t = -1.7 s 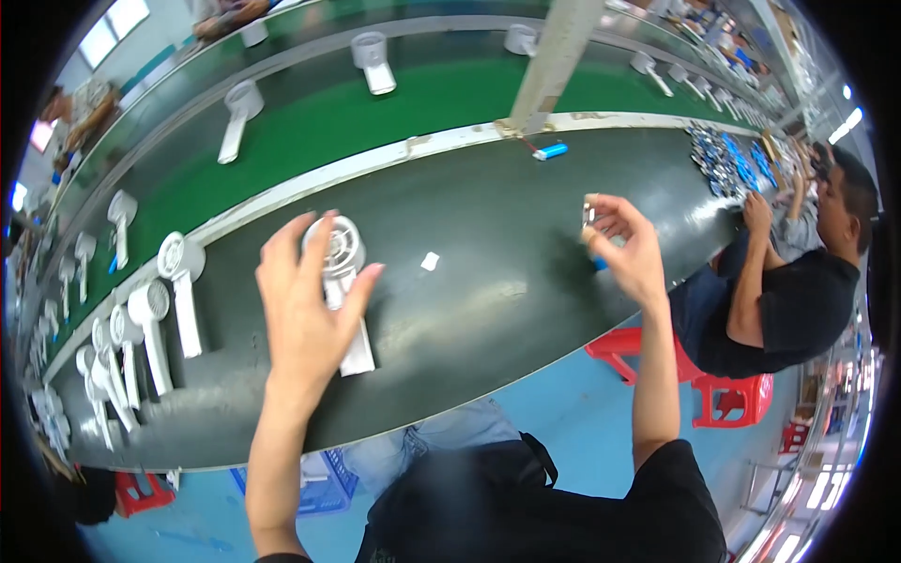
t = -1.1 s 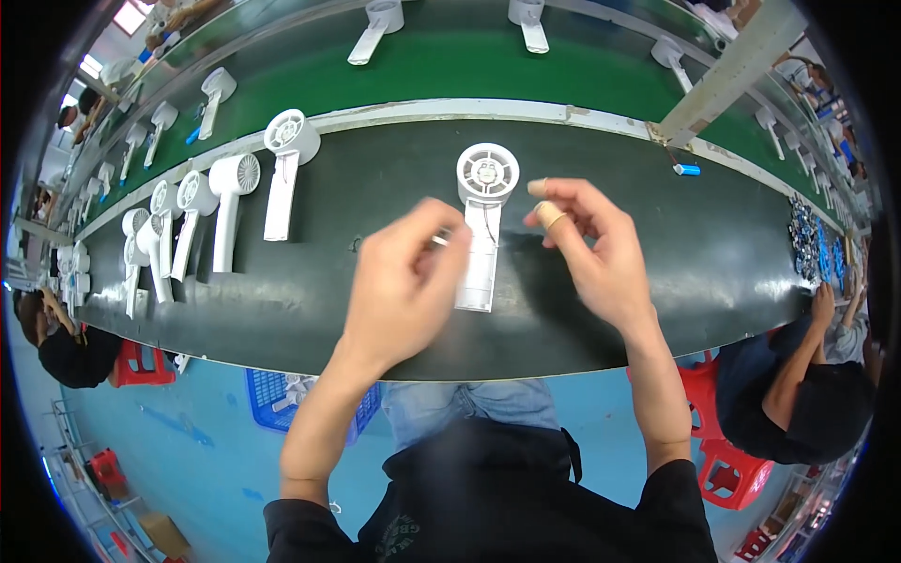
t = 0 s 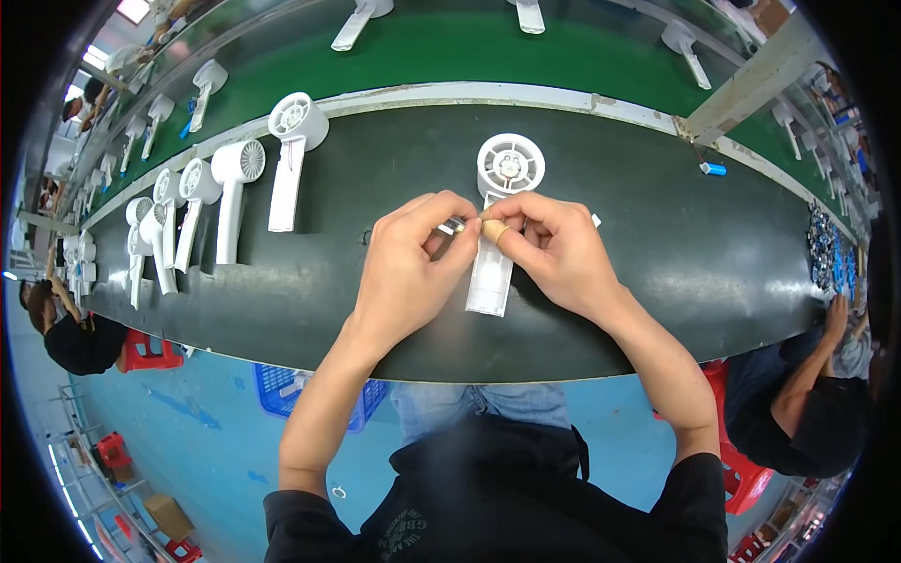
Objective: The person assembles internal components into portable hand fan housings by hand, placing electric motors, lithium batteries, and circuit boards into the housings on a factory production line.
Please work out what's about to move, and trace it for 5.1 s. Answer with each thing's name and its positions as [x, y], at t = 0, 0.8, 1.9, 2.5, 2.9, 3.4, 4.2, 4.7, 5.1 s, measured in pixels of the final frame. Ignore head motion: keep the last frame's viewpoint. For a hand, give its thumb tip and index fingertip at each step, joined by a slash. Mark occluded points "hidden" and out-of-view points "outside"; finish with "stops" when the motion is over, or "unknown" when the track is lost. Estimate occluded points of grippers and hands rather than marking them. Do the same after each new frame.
circuit board with blue battery: [450, 227] [449, 221] [470, 224] [479, 232] [479, 233] [479, 236] [481, 235] [480, 245] [475, 232]
left hand: [473, 229]/[467, 224] [476, 223]/[480, 224] [472, 241]/[477, 214] [480, 248]/[486, 216] [480, 250]/[487, 216] [475, 256]/[485, 225] [475, 258]/[485, 217] [466, 261]/[483, 228] [476, 258]/[481, 217]

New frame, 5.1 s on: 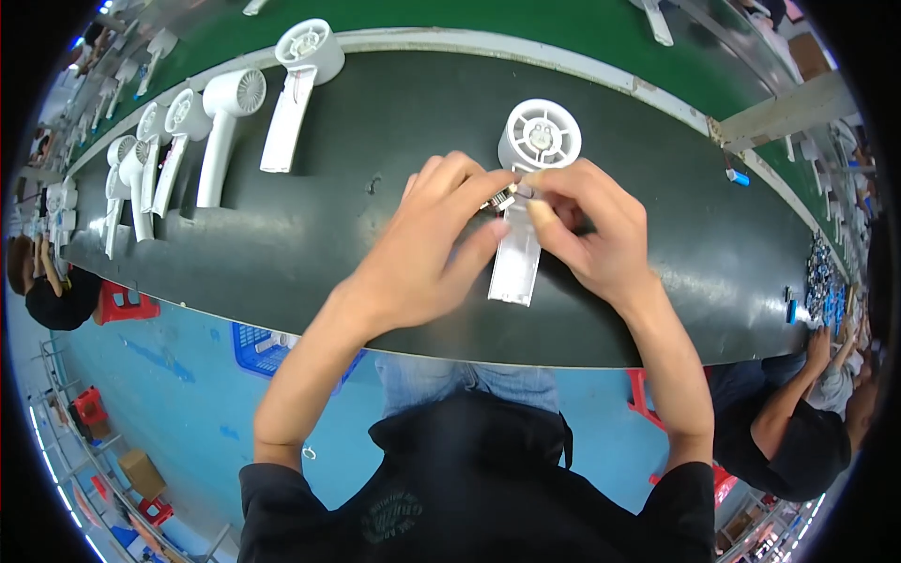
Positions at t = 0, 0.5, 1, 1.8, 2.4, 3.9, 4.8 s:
white hand fan housing: [528, 180] outside [173, 34] stops
white hand fan housing: outside outside outside outside [563, 177] [519, 164] [515, 166]
circuit board with blue battery: [501, 198] [221, 8] [142, 87] stops
circuit board with blue battery: hidden hidden [787, 308] [787, 308] [723, 258] [448, 175] [491, 181]
left hand: [498, 228]/[509, 183] [237, 15]/outside [186, 46]/[182, 27] [319, 44]/outside [562, 246]/[571, 189] [451, 177]/[455, 161] [474, 203]/[489, 157]
right hand: [534, 207]/[535, 194] [579, 173]/[581, 146] [574, 188]/[576, 170] [779, 271]/[789, 250] [710, 271]/[744, 225] [508, 183]/[514, 168] [515, 184]/[520, 169]

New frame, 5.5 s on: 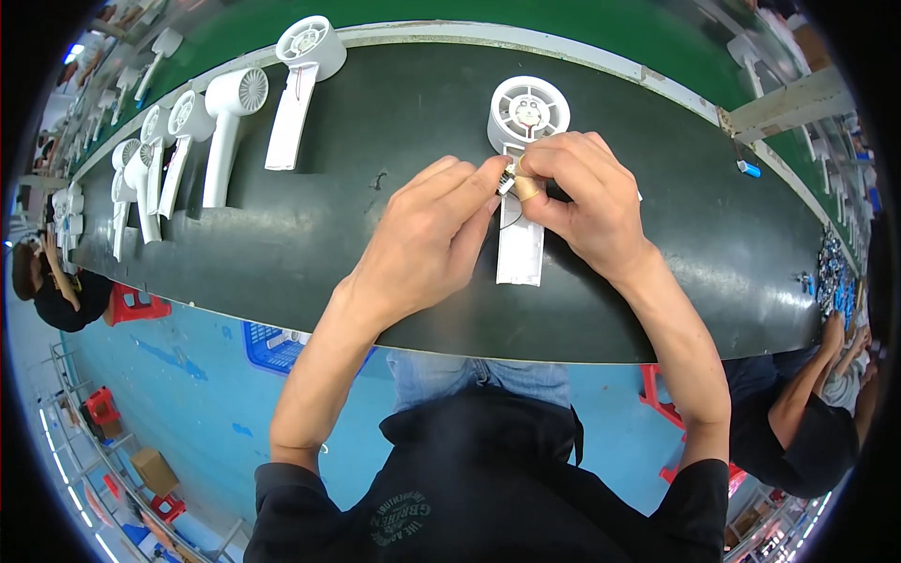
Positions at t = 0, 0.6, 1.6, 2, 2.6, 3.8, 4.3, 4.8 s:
white hand fan housing: [524, 158] [528, 162] [197, 30] [175, 40] stops
white hand fan housing: outside outside outside outside [535, 94] [537, 145] stops
circuit board with blue battery: [505, 182] [507, 192] [192, 51] hidden hidden [144, 49] [144, 49] hidden
circuit board with blue battery: hidden hidden hidden [826, 238] [799, 276] hidden [503, 153] [542, 124]
left hand: [480, 205]/[504, 165] [485, 210]/[505, 175] [202, 53]/[194, 41] outside [454, 180]/[477, 109] [508, 195]/[515, 166] [495, 172]/[494, 160] [489, 171]/[505, 120]
right hand: [526, 176]/[531, 168] [522, 186]/[530, 174] [601, 178]/[600, 171] [603, 182]/[606, 166] [792, 275]/[795, 262] [565, 179]/[559, 163] [540, 171]/[529, 145] [529, 170]/[531, 159]

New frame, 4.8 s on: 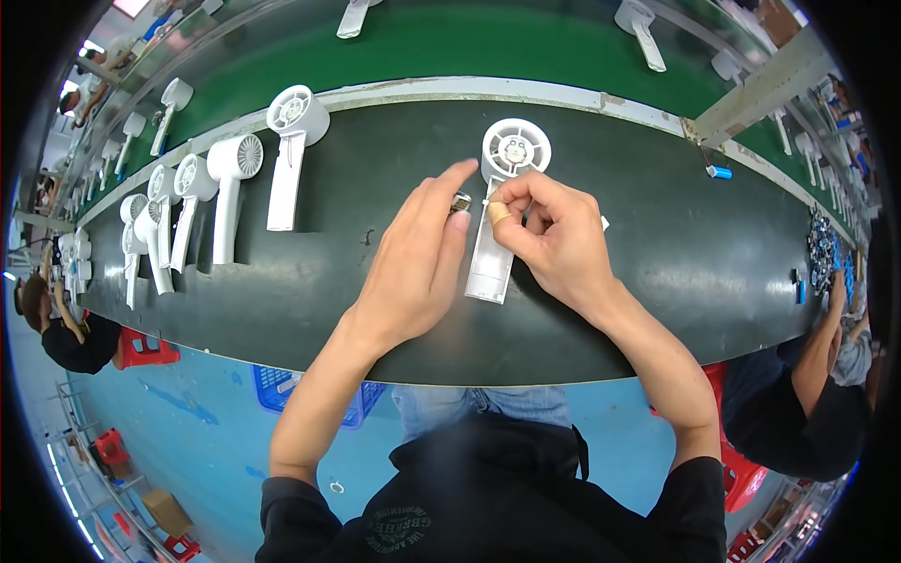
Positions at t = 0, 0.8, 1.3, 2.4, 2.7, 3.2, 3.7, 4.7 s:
white hand fan housing: [505, 190] [504, 192] [509, 191] [507, 196] [509, 198] [509, 197] [336, 68] [184, 91]
white hand fan housing: [355, 14] [355, 14] [355, 14] [355, 14] [355, 14] [355, 14] [355, 14] [267, 23]
circuit board with blue battery: [460, 204] [469, 208] [466, 214] [471, 229] [478, 236] [491, 223] [259, 87] hidden
left hand: [463, 220]/[471, 173] [472, 225]/[483, 185] [477, 227]/[485, 188] [475, 235]/[492, 202] [477, 236]/[494, 203] [474, 231]/[494, 193] [306, 82]/[302, 53] [246, 46]/[244, 30]
right hand: [500, 214]/[501, 203] [495, 204]/[491, 202] [507, 209]/[510, 200] [505, 217]/[513, 209] [506, 218]/[513, 209] [513, 217]/[511, 203] [575, 172]/[570, 158] [631, 216]/[630, 208]

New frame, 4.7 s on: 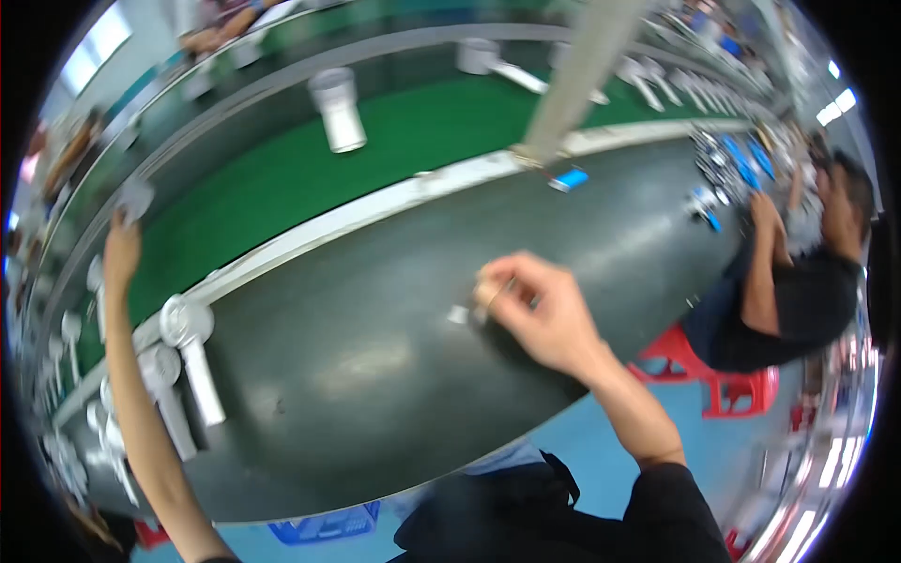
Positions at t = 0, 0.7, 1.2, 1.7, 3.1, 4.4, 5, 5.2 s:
white hand fan housing: [131, 207] [349, 333] [368, 348] [357, 374] [373, 340] [366, 348] [371, 352] [373, 351]
circuit board with blue battery: [703, 210] [656, 233] [529, 330] [394, 537] [311, 407] [334, 405] [339, 405] [344, 405]
left hand: [122, 233]/[116, 215] [374, 397]/[341, 344] [416, 401]/[372, 356] [454, 409]/[437, 368] [331, 376]/[321, 339] [352, 387]/[348, 357] stops
right hand: [492, 286]/[490, 276] [636, 229]/[641, 214] [544, 286]/[544, 256] [458, 383]/[438, 353] [371, 355]/[368, 348] [373, 355]/[370, 356] stops

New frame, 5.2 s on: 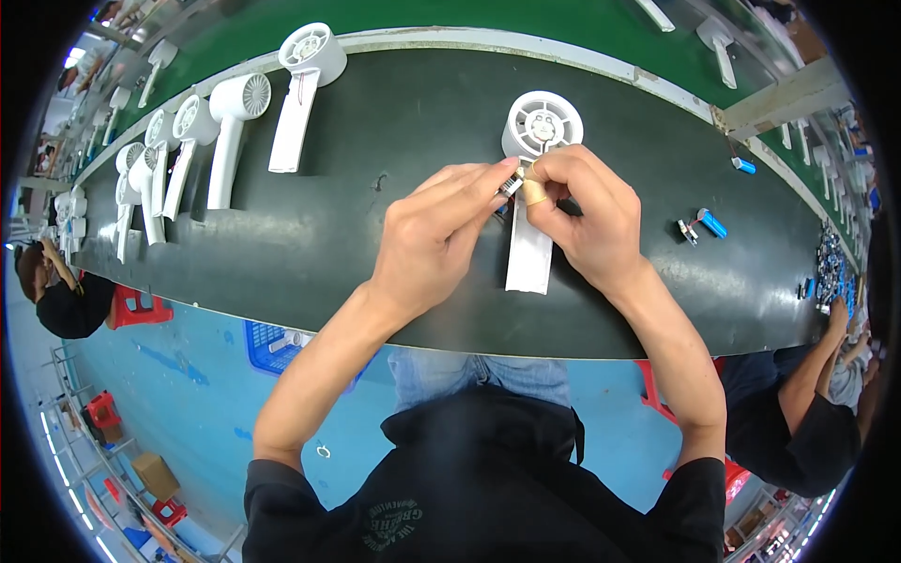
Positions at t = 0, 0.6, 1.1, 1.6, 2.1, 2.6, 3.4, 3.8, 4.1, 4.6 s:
white hand fan housing: [536, 170] [538, 167] outside [216, 11] stops
white hand fan housing: outside outside outside outside outside [544, 171] stops
circuit board with blue battery: [510, 186] [498, 181] outside [193, 50] stops
circuit board with blue battery: [697, 228] [697, 228] [697, 228] [697, 228] [697, 228] [698, 237] hidden hidden hidden [510, 178]
left hand: [489, 198]/[515, 160] [503, 206]/[511, 160] outside [244, 21]/[230, 5] outside [547, 243]/[525, 159] [517, 226]/[508, 218] [496, 203]/[503, 192] [491, 196]/[508, 167] [497, 198]/[508, 155]
right hand: [531, 183]/[539, 176] [551, 177]/[553, 161] [607, 151]/[609, 132] [585, 177]/[587, 156] [734, 211]/[736, 197] [695, 251]/[704, 239] [583, 196]/[580, 187] [540, 192]/[534, 177] [525, 193]/[529, 181] [532, 186]/[539, 179]

